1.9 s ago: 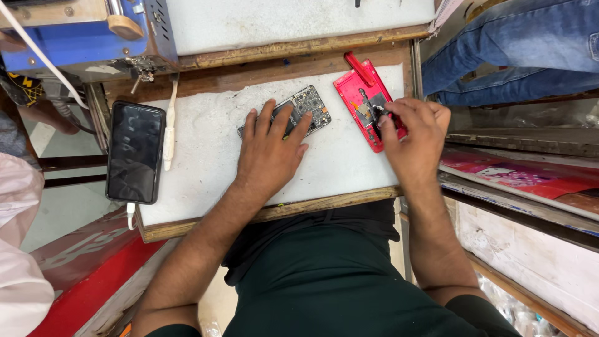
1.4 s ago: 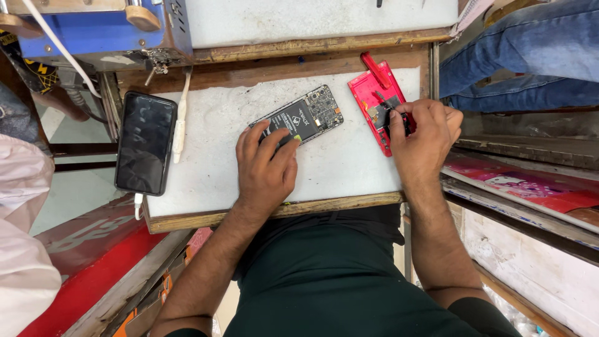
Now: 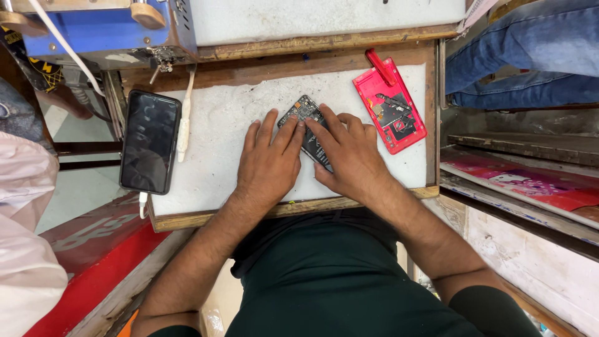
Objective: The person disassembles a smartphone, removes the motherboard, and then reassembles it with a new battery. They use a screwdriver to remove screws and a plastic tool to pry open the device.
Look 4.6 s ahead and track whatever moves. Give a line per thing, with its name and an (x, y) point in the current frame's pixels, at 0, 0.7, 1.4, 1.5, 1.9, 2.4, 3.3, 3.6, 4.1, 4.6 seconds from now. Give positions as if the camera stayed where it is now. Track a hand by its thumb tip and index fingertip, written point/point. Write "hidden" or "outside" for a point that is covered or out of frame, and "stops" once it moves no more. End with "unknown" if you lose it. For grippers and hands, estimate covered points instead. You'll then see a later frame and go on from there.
opened smartphone with exposed battery: (316, 137) (322, 138) (320, 131) (321, 132) (324, 131) (324, 131) (317, 131) (320, 127) stops
small thin black bracket: (393, 103) (393, 103) (393, 103) (393, 103) (391, 100) (399, 84) (256, 111) (264, 109) (276, 115) (277, 115)
left hand: (294, 152)/(300, 125) (295, 132)/(301, 106) (285, 127)/(287, 110) (283, 123)/(286, 110) (276, 115)/(278, 107) (274, 114)/(278, 106) (252, 104)/(256, 94) (269, 112)/(263, 78) (277, 121)/(277, 99) (281, 116)/(277, 96)
right hand: (319, 168)/(310, 119) (314, 169)/(313, 132) (328, 158)/(311, 129) (344, 139)/(338, 111) (393, 102)/(397, 95) (404, 87)/(405, 72) (305, 140)/(305, 117) (301, 146)/(292, 115) (302, 150)/(286, 121) (302, 152)/(288, 120)

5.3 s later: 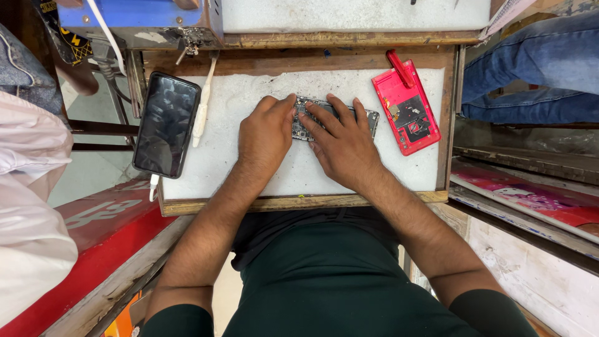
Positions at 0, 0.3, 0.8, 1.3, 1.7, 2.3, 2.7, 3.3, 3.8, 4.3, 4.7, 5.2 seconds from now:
left hand: (294, 111)/(293, 97) (287, 120)/(291, 106) (284, 135)/(290, 108) (282, 136)/(289, 107) (282, 136)/(290, 100) (280, 133)/(289, 101) (284, 134)/(291, 101) (357, 273)/(395, 247) unknown
right hand: (312, 147)/(301, 116) (312, 147)/(298, 113) (300, 151)/(294, 118) (297, 158)/(290, 127) (296, 157)/(290, 126) (295, 158)/(289, 124) (297, 155)/(291, 123) (295, 148)/(289, 121) (293, 149)/(288, 121) (292, 149)/(286, 121) (294, 151)/(287, 122) (358, 136)/(355, 121)

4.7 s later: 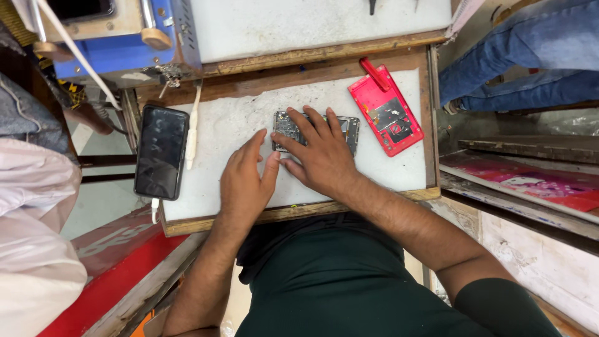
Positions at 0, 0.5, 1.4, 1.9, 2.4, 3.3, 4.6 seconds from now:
red screwdriver with white cap: hidden hidden hidden hidden outside (253, 136) (244, 125)
left hand: (281, 154)/(267, 130) (290, 151)/(275, 129) (279, 145)/(277, 133) (249, 133)/(258, 127) (248, 136)/(257, 129) (259, 144)/(262, 137) (245, 131)/(245, 125)
right hand: (286, 163)/(276, 136) (345, 143)/(339, 129) (403, 86)/(403, 72) (304, 20)/outside (297, 5)/outside (303, 160)/(292, 130) (288, 160)/(280, 134)

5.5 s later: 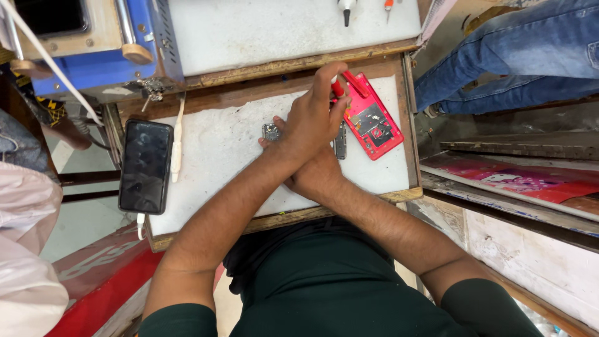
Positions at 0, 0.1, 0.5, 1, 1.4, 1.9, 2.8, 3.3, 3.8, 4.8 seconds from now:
red screwdriver with white cap: (339, 90) (343, 85) (346, 84) (232, 110) (230, 115) (232, 116) (233, 117) (229, 119) (250, 133) (263, 145)
left hand: (347, 100)/(337, 64) (351, 94)/(342, 59) (354, 91)/(345, 58) (245, 107)/(212, 84) (240, 111)/(206, 92) (241, 111)/(208, 93) (241, 112)/(210, 95) (240, 115)/(207, 96) (261, 134)/(233, 111) (277, 147)/(255, 131)
right hand: (275, 161)/(261, 139) (274, 160)/(261, 138) (275, 162)/(261, 137) (272, 168)/(264, 141) (274, 168)/(265, 141) (274, 168)/(265, 141) (275, 169)/(265, 140) (280, 159)/(276, 138) (288, 150)/(290, 143) (293, 151)/(292, 145)

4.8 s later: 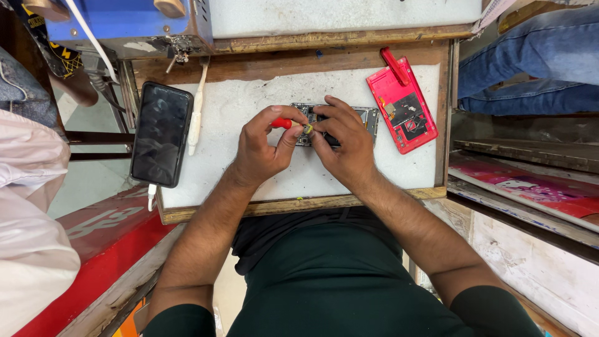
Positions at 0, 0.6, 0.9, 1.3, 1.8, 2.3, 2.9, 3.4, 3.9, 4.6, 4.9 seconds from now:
red screwdriver with white cap: (288, 124) (295, 128) (292, 127) (292, 127) (289, 126) (256, 104) (272, 100) (274, 101) (281, 97) (290, 92) (290, 93)
left hand: (302, 128)/(283, 108) (309, 133)/(291, 113) (306, 130)/(286, 109) (307, 131)/(289, 111) (301, 126)/(281, 110) (272, 102)/(240, 80) (286, 99)/(264, 78) (289, 99)/(272, 79) (288, 99)/(303, 76) (287, 97)/(302, 69) (296, 99)/(305, 73)
right hand: (315, 134)/(316, 128) (315, 134)/(315, 126) (314, 134)/(315, 128) (314, 134)/(317, 129) (311, 135)/(312, 119) (289, 152)/(286, 125) (291, 150)/(287, 125) stops

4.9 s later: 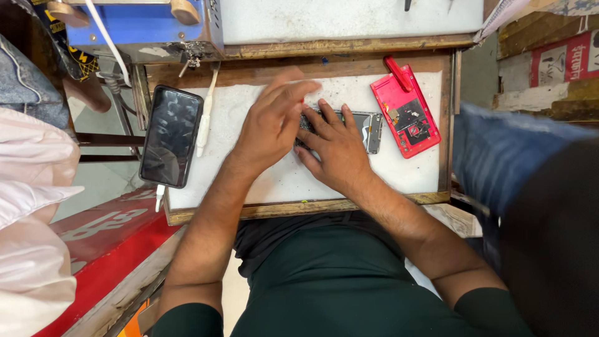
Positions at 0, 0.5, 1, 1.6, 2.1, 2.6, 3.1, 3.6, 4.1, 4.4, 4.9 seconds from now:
opened smartphone with exposed battery: (337, 131) (336, 130) (335, 130) (335, 130) (336, 130) (336, 129) (355, 101) (355, 95) stops
red phone back cover: (405, 111) (405, 111) (405, 111) (405, 111) (405, 111) (402, 113) (426, 98) (426, 97) (429, 101) stops
red screwdriver with white cap: (296, 98) (297, 99) (299, 101) (307, 110) (313, 116) (417, 87) (408, 84) (411, 86) (415, 89) stops
red plastic pry tool: (399, 74) (399, 74) (399, 74) (399, 74) (399, 74) (399, 74) (447, 66) stops
left hand: (302, 104)/(311, 79) (300, 100)/(309, 80) (302, 101)/(308, 81) (301, 104)/(310, 84) (321, 134)/(296, 88) (328, 154)/(342, 122) (345, 126)/(354, 93) (320, 67)/(303, 36) outside outside (299, 149)/(311, 137)
right hand: (299, 152)/(295, 129) (299, 151)/(296, 128) (298, 152)/(295, 128) (299, 151)/(294, 127) (341, 135)/(341, 120) (425, 116)/(433, 108) (418, 109)/(426, 102) (413, 115)/(426, 108) (369, 124)/(371, 118) (337, 125)/(337, 120) (319, 150)/(307, 100)

